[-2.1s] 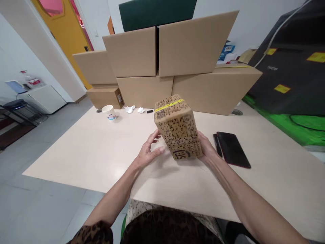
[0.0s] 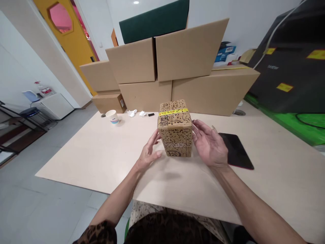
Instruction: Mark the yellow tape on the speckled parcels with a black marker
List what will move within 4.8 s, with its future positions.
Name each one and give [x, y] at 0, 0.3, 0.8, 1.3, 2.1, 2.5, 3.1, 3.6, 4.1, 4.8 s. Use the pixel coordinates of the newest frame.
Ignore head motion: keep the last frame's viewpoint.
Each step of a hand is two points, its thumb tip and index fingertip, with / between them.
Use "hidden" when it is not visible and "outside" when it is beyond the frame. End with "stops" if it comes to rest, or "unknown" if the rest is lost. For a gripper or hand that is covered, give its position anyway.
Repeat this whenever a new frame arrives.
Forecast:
speckled cardboard parcel with yellow tape: [175, 129] [180, 127] [165, 127] [170, 127] [175, 130] [172, 136] [173, 134] [173, 134] [170, 138] [169, 138]
left hand: [160, 152]/[157, 129] [169, 160]/[166, 134] [165, 149]/[159, 129] [162, 148]/[161, 131] [170, 154]/[164, 131] [159, 142]/[155, 132] [164, 144]/[149, 129] [153, 137]/[154, 132] [151, 134]/[147, 127] [151, 133]/[146, 127]
right hand: [212, 126]/[197, 121] [207, 128]/[196, 125] [198, 132]/[186, 125] [202, 129]/[192, 125] [195, 136]/[195, 121] [185, 152]/[181, 131] [176, 156]/[174, 134] [193, 129]/[192, 124] [201, 127]/[195, 129] [217, 145]/[215, 147]

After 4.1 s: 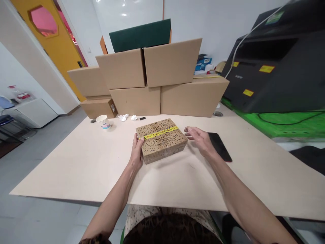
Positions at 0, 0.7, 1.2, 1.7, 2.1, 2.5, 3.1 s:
black marker: [204, 145] [204, 145] [205, 153] [206, 126] [187, 134] [191, 124] [164, 127]
right hand: [188, 128]/[183, 130] [203, 143]/[202, 146] [207, 145]/[201, 148] [212, 129]/[206, 119] [198, 141]/[194, 126] [198, 118]/[201, 122] [175, 126]/[176, 124]

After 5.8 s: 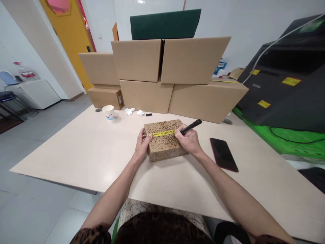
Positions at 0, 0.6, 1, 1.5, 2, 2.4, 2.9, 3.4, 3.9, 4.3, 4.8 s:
black marker: [190, 127] [195, 126] [199, 125] [195, 128] [199, 130] [203, 128] [204, 129] [200, 128] [205, 126] [194, 124] [213, 127]
right hand: [175, 130]/[179, 136] [180, 128]/[183, 135] [183, 126]/[187, 132] [180, 131]/[186, 137] [180, 131]/[185, 137] [185, 128]/[189, 135] [184, 131]/[189, 137] [183, 129]/[188, 135] [187, 125]/[191, 132] [182, 126]/[187, 132] [196, 124]/[196, 129]

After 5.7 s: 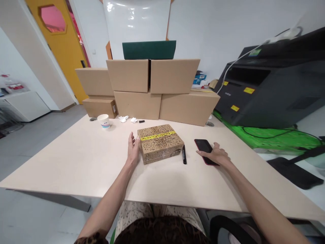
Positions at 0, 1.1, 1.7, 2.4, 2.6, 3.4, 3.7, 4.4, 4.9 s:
black marker: [184, 154] [184, 154] [184, 154] [184, 154] [184, 154] [190, 149] stops
black smartphone with red edge: [206, 151] [179, 148] [174, 143] [190, 141] [201, 145] [200, 149] [205, 148] stops
right hand: [198, 149]/[214, 144] [180, 146]/[178, 140] [173, 144]/[173, 136] [194, 140]/[195, 137] [203, 142]/[206, 141] [204, 148]/[203, 147] [194, 144]/[190, 142] [186, 131]/[180, 129] [190, 136]/[182, 130]

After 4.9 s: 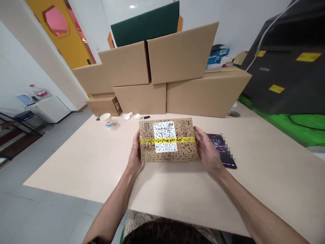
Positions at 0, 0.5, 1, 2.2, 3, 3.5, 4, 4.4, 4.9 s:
speckled cardboard parcel with yellow tape: [168, 140] [168, 133] [173, 145] [169, 147] [172, 138] [172, 138] [185, 140] [186, 141] [171, 142]
left hand: [136, 138]/[142, 130] [132, 136]/[144, 133] [144, 139]/[150, 136] [140, 140]/[143, 134] [137, 141]/[142, 132] [142, 150]/[153, 138] [152, 153]/[152, 139] [156, 150]/[160, 144] [147, 145]/[151, 136]
right hand: [202, 134]/[191, 126] [205, 134]/[193, 128] [201, 134]/[195, 131] [206, 132]/[195, 133] [203, 133]/[196, 132] [184, 145]/[182, 145] [199, 139]/[191, 139] [219, 130]/[207, 130] [194, 137]/[191, 136]

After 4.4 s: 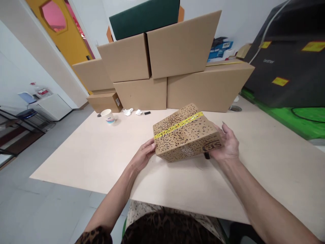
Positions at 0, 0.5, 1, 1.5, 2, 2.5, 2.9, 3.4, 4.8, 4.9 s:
speckled cardboard parcel with yellow tape: [186, 134] [172, 136] [171, 135] [171, 133] [170, 136] [170, 143] [172, 143] [169, 139] [172, 148] [170, 149]
left hand: [157, 144]/[161, 138] [148, 139]/[151, 131] [145, 139]/[146, 127] [142, 140]/[144, 128] [139, 137]/[145, 130] [137, 137]/[140, 129] [139, 137]/[140, 129] [135, 138]/[138, 127] [132, 134]/[142, 131] [132, 135]/[140, 129]
right hand: [219, 123]/[208, 124] [195, 131]/[192, 130] [205, 127]/[197, 125] [205, 128]/[199, 127] [203, 129]/[198, 127] [209, 128]/[201, 130] [200, 130]/[194, 129] [211, 127]/[201, 124] [204, 136]/[194, 126] [201, 136]/[191, 126]

